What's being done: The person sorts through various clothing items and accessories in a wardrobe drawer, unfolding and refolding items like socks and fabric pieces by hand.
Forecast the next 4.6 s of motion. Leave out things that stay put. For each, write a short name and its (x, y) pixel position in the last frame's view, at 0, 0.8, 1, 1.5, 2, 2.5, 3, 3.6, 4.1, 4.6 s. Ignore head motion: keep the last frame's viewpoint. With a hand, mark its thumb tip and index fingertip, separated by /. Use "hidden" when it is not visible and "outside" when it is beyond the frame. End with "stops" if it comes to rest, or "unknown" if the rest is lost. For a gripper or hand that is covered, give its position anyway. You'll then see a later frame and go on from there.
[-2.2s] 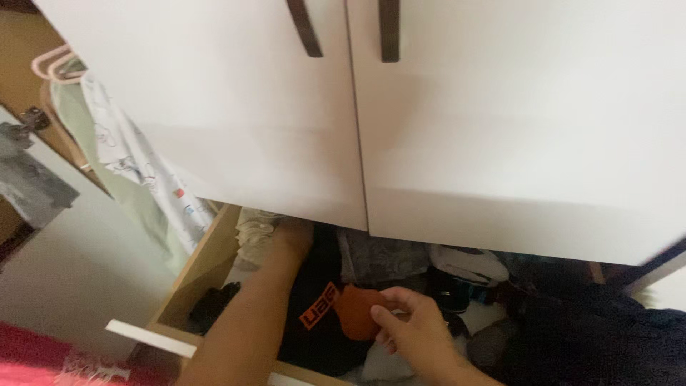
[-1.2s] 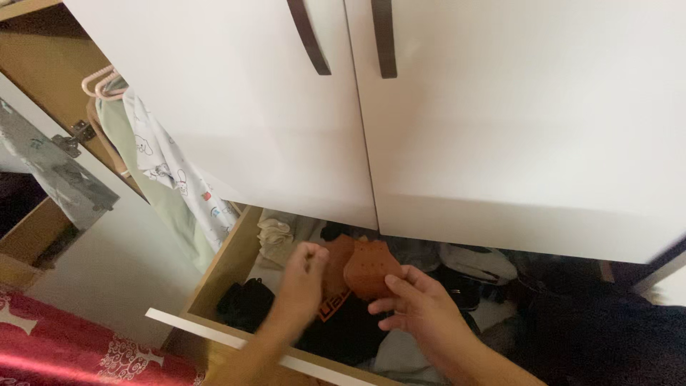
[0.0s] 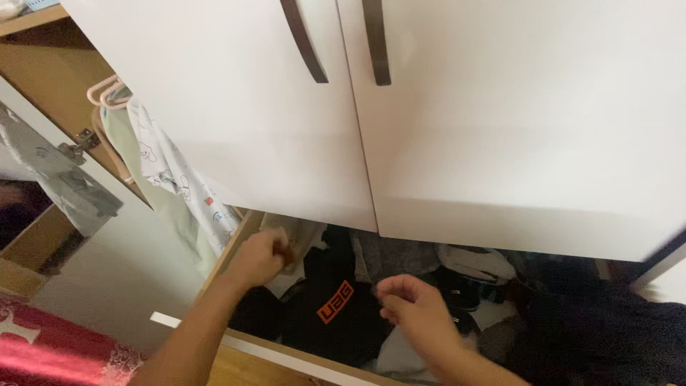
brown leather tag: (286, 255) (259, 282) stops
brown leather tag: (286, 255) (262, 276) (262, 276) (262, 276) hidden hidden hidden hidden hidden hidden
black pouch with orange UAG logo: (334, 314) (334, 307) (322, 295) (243, 241) (305, 235) (291, 228) (305, 232) (296, 228) (299, 229) (302, 231)
light blue fabric mask: hidden hidden hidden hidden hidden (308, 264) (308, 264) (308, 264) (283, 271) (395, 308)
light blue fabric mask: hidden hidden hidden hidden hidden hidden hidden hidden (272, 270) (373, 319)
black underwear: hidden hidden hidden hidden (343, 277) (306, 303) (317, 298) (318, 324) stops
left hand: (278, 257)/(282, 247) (336, 312)/(305, 287) (319, 292)/(304, 272) (226, 238)/(224, 238) (290, 213)/(281, 216) (260, 215)/(252, 213) (298, 214)/(285, 216) (283, 207)/(267, 217) (282, 209)/(266, 206) (348, 252)/(327, 248)
right hand: (382, 297)/(377, 293) (415, 281)/(409, 286) (395, 312)/(399, 312) (313, 306)/(315, 284) (333, 272)/(340, 259) (312, 332)/(335, 324) (330, 333)/(330, 319) (322, 262)/(331, 258) (286, 284)/(292, 272) (396, 309)/(401, 300)

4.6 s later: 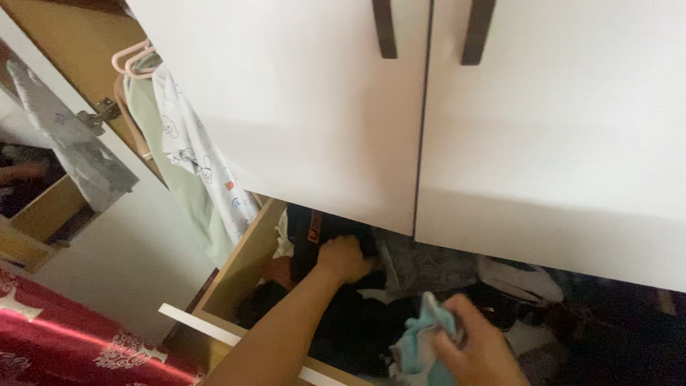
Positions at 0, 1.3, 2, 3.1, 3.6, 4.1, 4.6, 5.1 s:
black pouch with orange UAG logo: (327, 234) (331, 275) stops
light blue fabric mask: (431, 335) (497, 361) (605, 383) outside outside (640, 359) (586, 385) (590, 343)
light blue fabric mask: (416, 354) outside outside outside outside outside outside (563, 381)
left hand: (374, 261)/(349, 254) (479, 356)/(471, 324) (611, 365)/(594, 341) outside/(655, 370) (637, 373)/(619, 380) (651, 385)/(619, 344) outside/(459, 361) (499, 328)/(501, 314)
right hand: (432, 336)/(438, 326) (501, 383)/(485, 358) (615, 374)/(585, 383) outside outside (670, 384)/(664, 351) outside/(591, 360) outside/(612, 313)

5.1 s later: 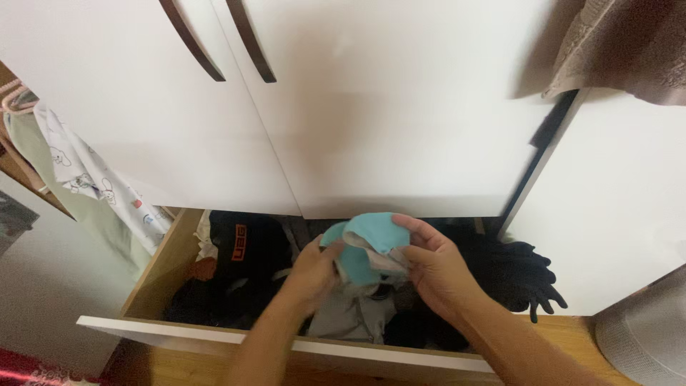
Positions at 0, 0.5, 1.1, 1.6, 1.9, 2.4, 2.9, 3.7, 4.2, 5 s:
light blue fabric mask: (381, 238) (370, 239) (447, 204) (492, 198) (496, 196) (467, 247) (457, 279) (446, 271) hidden hidden
light blue fabric mask: (350, 255) (366, 241) (450, 203) (500, 193) (505, 190) (476, 245) (465, 276) (452, 269) hidden hidden
bunch of black gloves: (509, 276) (509, 276) (509, 276) (504, 295) (510, 325) (464, 337) stops
left hand: (340, 245)/(349, 239) (348, 230)/(365, 221) (396, 258)/(398, 243) (514, 286)/(490, 250) (506, 302)/(486, 281) (430, 217)/(433, 222) (448, 210)/(447, 214) (436, 217)/(433, 218) (440, 220)/(433, 215) (439, 227)/(433, 218)
right hand: (401, 251)/(392, 219) (381, 263)/(389, 206) (461, 216)/(454, 193) (510, 205)/(502, 191) (517, 203)/(509, 191) (491, 258)/(483, 243) (474, 286)/(470, 283) (442, 247)/(445, 247) (456, 217)/(451, 222) (437, 218)/(441, 216)

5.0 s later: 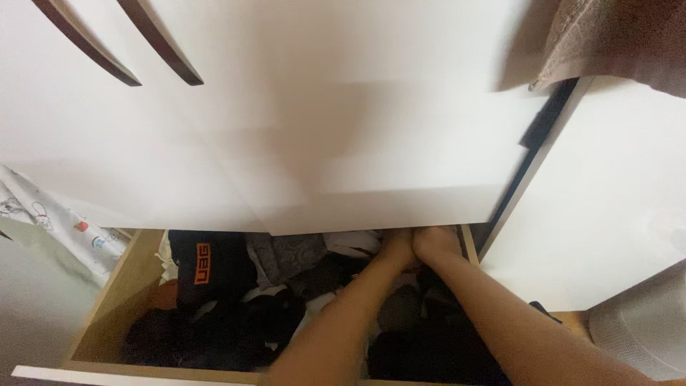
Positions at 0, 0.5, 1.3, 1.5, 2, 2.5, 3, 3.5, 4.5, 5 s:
black underwear: (247, 327) (247, 327) (260, 332) (270, 329) (241, 288) (259, 342) (251, 324) (248, 314) (270, 298) (198, 266)
left hand: (423, 236)/(416, 225) (354, 272)/(357, 272) (232, 327)/(248, 310) (255, 357)/(255, 321) (222, 309)/(236, 277) (207, 272)/(206, 253) (227, 257)/(200, 255) (226, 261)/(199, 269) (97, 283)/(125, 251) (70, 275)/(65, 265)
right hand: (421, 224)/(425, 221) (413, 250)/(431, 234) (335, 342)/(346, 316) (308, 384)/(332, 381) (289, 330)/(301, 278) (337, 286)/(323, 270) (277, 270)/(271, 245) (259, 237)/(259, 228) (404, 224)/(399, 221) (340, 193)/(330, 184)

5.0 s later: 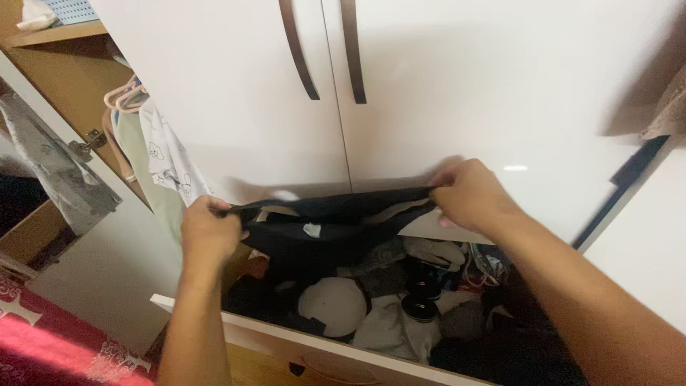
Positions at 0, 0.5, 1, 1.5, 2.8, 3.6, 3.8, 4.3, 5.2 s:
black underwear: (327, 228) (324, 250) (353, 230) (368, 222) (310, 234) (310, 275) (301, 272) (256, 218) (268, 258)
navy blue cloth: (305, 324) (305, 324) (305, 324) (305, 324) (305, 324) (311, 315) (285, 303) (185, 233) (251, 265)
left hand: (231, 220)/(228, 212) (180, 208)/(184, 226) (341, 187)/(343, 176) (363, 229)/(349, 174) (315, 221)/(319, 222) (303, 309)/(299, 311) (291, 282)/(292, 284) (194, 227)/(185, 227) (245, 263)/(241, 263)
right hand: (441, 194)/(430, 187) (447, 226)/(422, 220) (334, 212)/(336, 203) (351, 177)/(355, 158) (318, 239)/(319, 241) (332, 282)/(334, 273) (323, 284)/(322, 270) (267, 218)/(268, 220) (287, 298)/(301, 304)

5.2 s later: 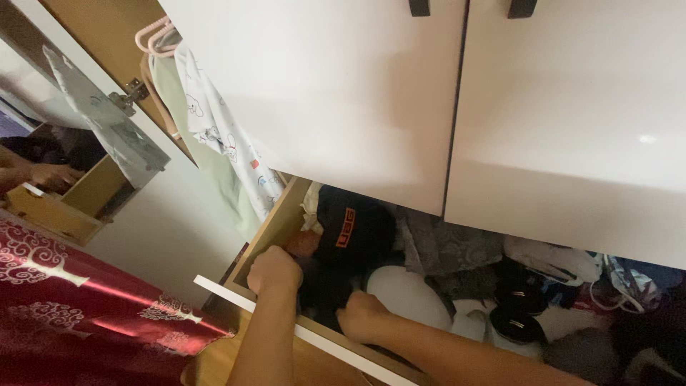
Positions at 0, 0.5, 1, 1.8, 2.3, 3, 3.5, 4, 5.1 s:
navy blue cloth: (292, 268) (295, 266) (283, 296) (282, 288) stops
black no-show sock with white logo: (517, 325) (517, 325) (474, 316) (405, 302) (385, 281) (390, 280) (386, 293) (395, 298) (403, 332)
black no-show sock with white logo: (520, 296) (520, 296) (520, 296) (520, 296) (520, 296) (460, 295) (391, 282) (396, 295) (405, 329)
left hand: (284, 264)/(280, 262) (300, 269)/(267, 249) (306, 259)/(291, 254) (363, 240)/(361, 232) (374, 298)/(380, 293) (378, 295)/(389, 268) (387, 299)/(385, 288) (400, 289)/(387, 265) (410, 347)/(395, 276)
right hand: (337, 315)/(353, 321) (336, 322)/(347, 321) (489, 322)/(485, 307) (426, 331)/(414, 303) (435, 320)/(431, 317) (500, 336)/(494, 316) (408, 302)/(406, 288) (446, 325)/(467, 328) outside/(488, 335)

